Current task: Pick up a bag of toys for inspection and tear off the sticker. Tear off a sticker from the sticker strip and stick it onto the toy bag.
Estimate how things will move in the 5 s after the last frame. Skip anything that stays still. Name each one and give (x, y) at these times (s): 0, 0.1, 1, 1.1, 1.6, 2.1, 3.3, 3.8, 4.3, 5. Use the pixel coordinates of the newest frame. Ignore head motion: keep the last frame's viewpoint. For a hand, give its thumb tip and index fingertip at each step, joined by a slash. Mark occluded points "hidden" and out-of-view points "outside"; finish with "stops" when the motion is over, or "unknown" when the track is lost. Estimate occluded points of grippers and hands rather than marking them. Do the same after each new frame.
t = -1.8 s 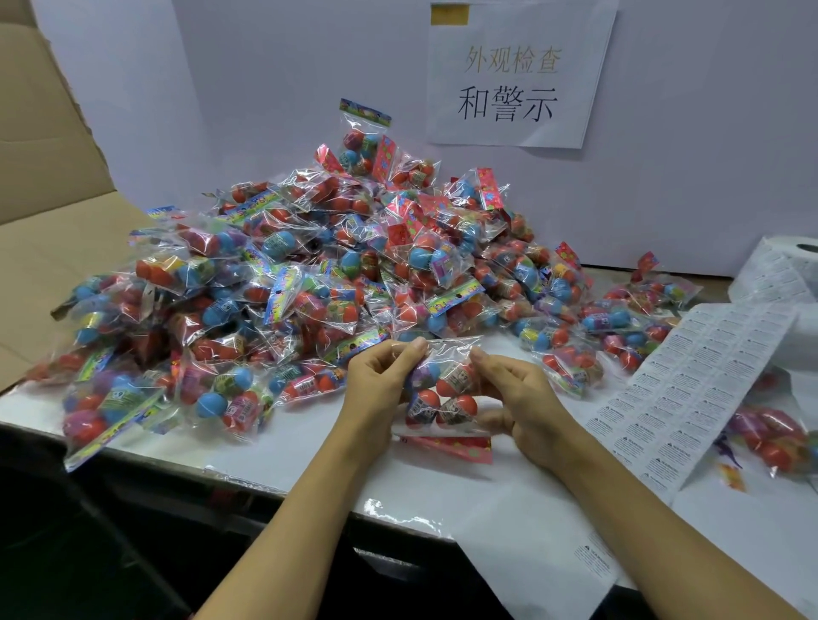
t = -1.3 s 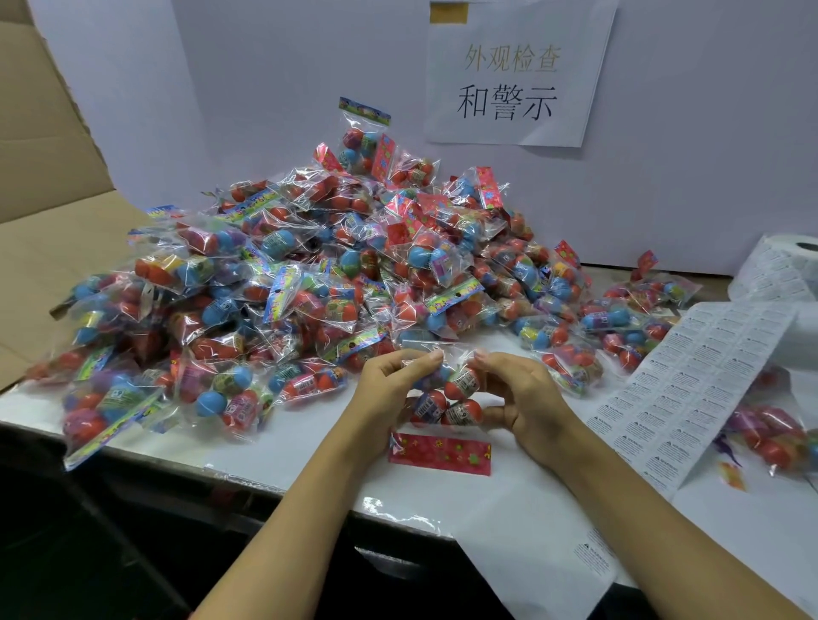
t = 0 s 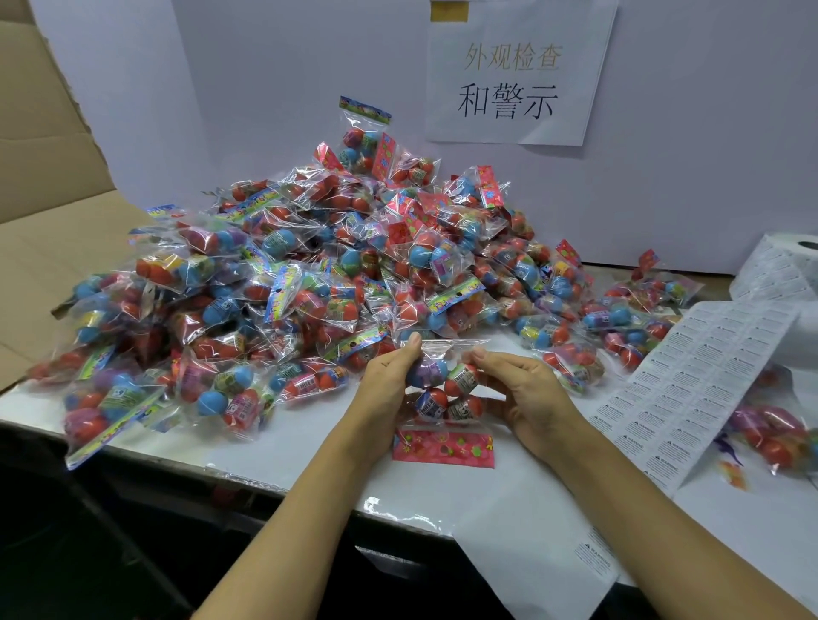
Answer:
clear bag of toy eggs with red header: (445, 400) (446, 401) (447, 413) (447, 411) (445, 398) (451, 390) (454, 360) (470, 372) stops
left hand: (421, 334)/(446, 364) (424, 336)/(443, 362) (437, 349)/(448, 365) (425, 346)/(448, 362) (437, 355)/(436, 361) (454, 371)/(446, 349) (445, 358)/(420, 330) (506, 407)/(476, 409) (536, 461)/(534, 437) (533, 436)/(521, 431)
right hand: (471, 348)/(455, 359) (472, 350)/(458, 360) (469, 344)/(450, 363) (476, 339)/(450, 360) (465, 358)/(456, 359) (477, 352)/(468, 348) (482, 352)/(483, 333) (532, 328)/(519, 331) (572, 312)/(551, 310) (544, 423)/(507, 387)

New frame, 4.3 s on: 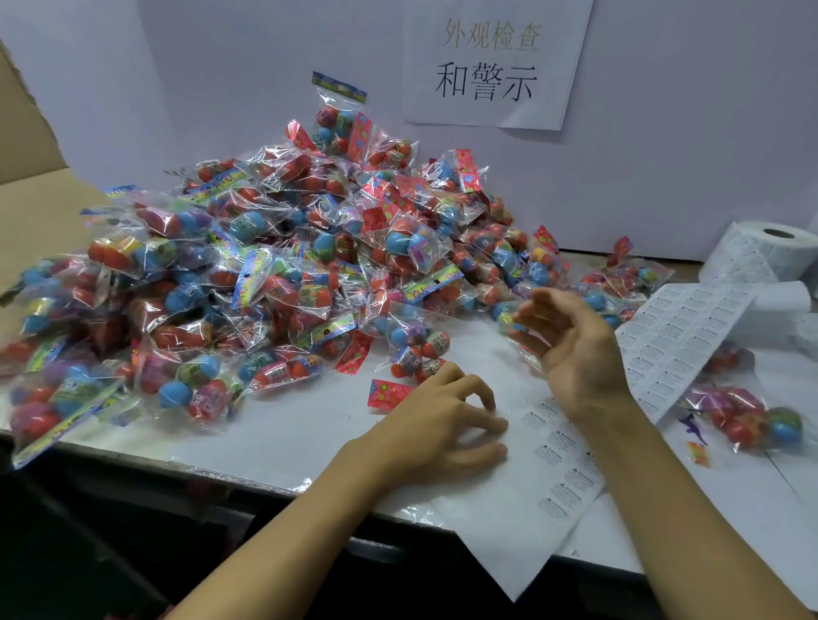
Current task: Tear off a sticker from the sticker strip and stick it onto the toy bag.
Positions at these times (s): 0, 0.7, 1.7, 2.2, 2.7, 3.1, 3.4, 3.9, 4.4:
left hand: (510, 446)/(509, 422) (508, 421)/(496, 417) (499, 404)/(502, 401) (488, 415)/(498, 409) (485, 419)/(497, 415) (483, 410)/(491, 414) (489, 420)/(496, 422) (482, 419)/(501, 425) (483, 416)/(503, 423)
right hand: (548, 297)/(527, 295) (519, 408)/(483, 373) (507, 388)/(513, 384) (488, 415)/(489, 400) (490, 415)/(489, 405) (492, 413)/(500, 397) (485, 430)/(487, 422) (485, 425)/(483, 427) (497, 416)/(476, 373)

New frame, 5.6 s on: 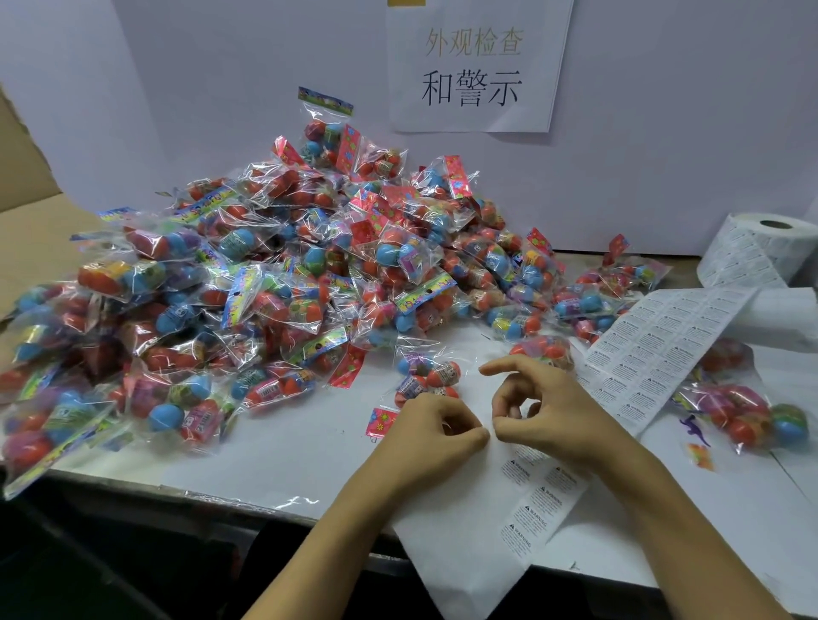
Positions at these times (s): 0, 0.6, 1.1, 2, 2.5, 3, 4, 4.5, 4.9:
clear bag of toy eggs with red header: (421, 382) (421, 382) (421, 382) (426, 396) (412, 381) (382, 412) (411, 354) (429, 440) (405, 406)
small white printed sticker: (501, 427) (524, 358) (485, 402) (497, 353) (511, 311) (487, 303) (516, 310) (503, 315) (509, 316)
left hand: (484, 426)/(487, 435) (495, 434)/(488, 416) (475, 388)/(476, 422) (412, 354)/(386, 380) (444, 370)/(409, 340) (405, 350)/(423, 359) (416, 380)/(393, 335) (442, 392)/(439, 389) (425, 376)/(419, 373)
right hand: (498, 427)/(477, 374) (517, 370)/(521, 329) (475, 405)/(475, 347) (497, 362)/(498, 368) (479, 360)/(521, 320) (444, 365)/(492, 318) (449, 369)/(510, 317) (446, 389)/(501, 327) (452, 367)/(507, 319)

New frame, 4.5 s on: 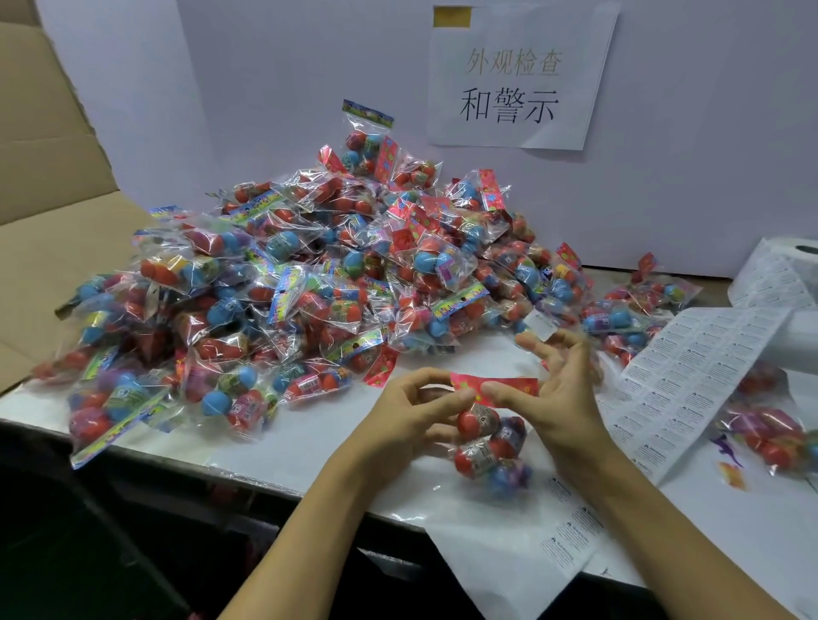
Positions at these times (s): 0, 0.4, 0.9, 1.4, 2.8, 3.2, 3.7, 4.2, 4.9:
clear bag of toy eggs with red header: (491, 432) (470, 400) (474, 394) (472, 386) (449, 342) stops
small white printed sticker: (541, 325) (547, 326) (545, 327) (556, 325) (475, 379) (474, 384) stops
left hand: (479, 396)/(475, 392) (463, 380)/(456, 376) (477, 386)/(471, 376) (491, 416)/(474, 371) (457, 392)/(434, 341) (460, 393)/(437, 341) (473, 392)/(434, 344) (475, 388)/(440, 345) (465, 388)/(438, 351)
right hand: (483, 393)/(538, 336) (491, 371)/(543, 330) (491, 383)/(538, 333) (496, 374)/(549, 331) (485, 387)/(485, 400) (477, 387)/(487, 399) (475, 390)/(487, 399) (478, 373)/(487, 399) (487, 372)/(485, 403)

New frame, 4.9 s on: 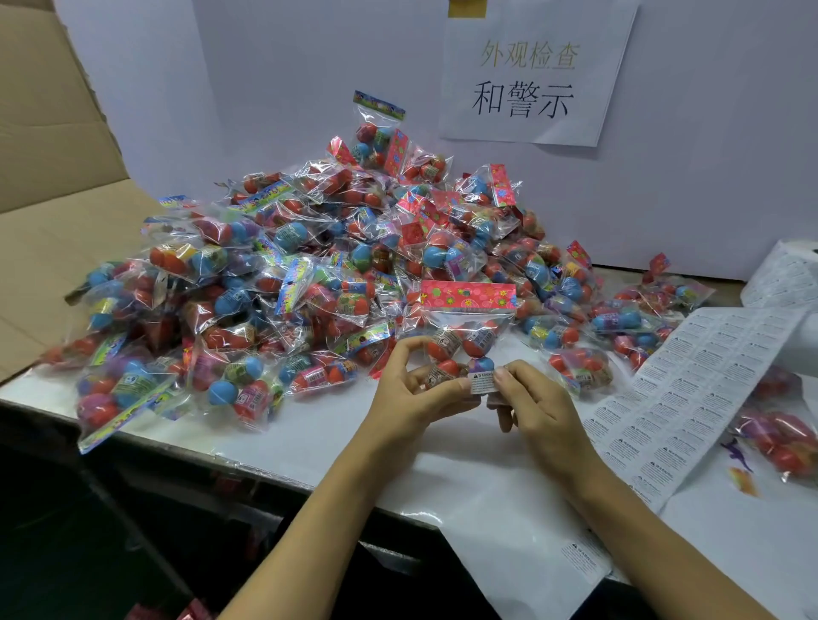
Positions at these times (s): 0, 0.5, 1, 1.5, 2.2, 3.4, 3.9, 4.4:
clear bag of toy eggs with red header: (463, 341) (459, 342) (427, 328) (515, 337) (456, 335) (460, 332) (692, 428) outside
small white printed sticker: (483, 382) (476, 382) hidden hidden hidden (489, 381) (744, 474) hidden
left hand: (472, 384)/(445, 346) (472, 378)/(442, 346) (455, 370)/(420, 334) (452, 373)/(468, 361) (477, 375)/(463, 349) (473, 388)/(478, 351) (654, 442)/(646, 431) (707, 502)/(699, 497)
right hand: (495, 368)/(492, 399) (485, 375)/(486, 399) (497, 365)/(505, 374) (479, 378)/(491, 358) (473, 390)/(470, 358) (505, 363)/(499, 369) (707, 432)/(733, 436) outside

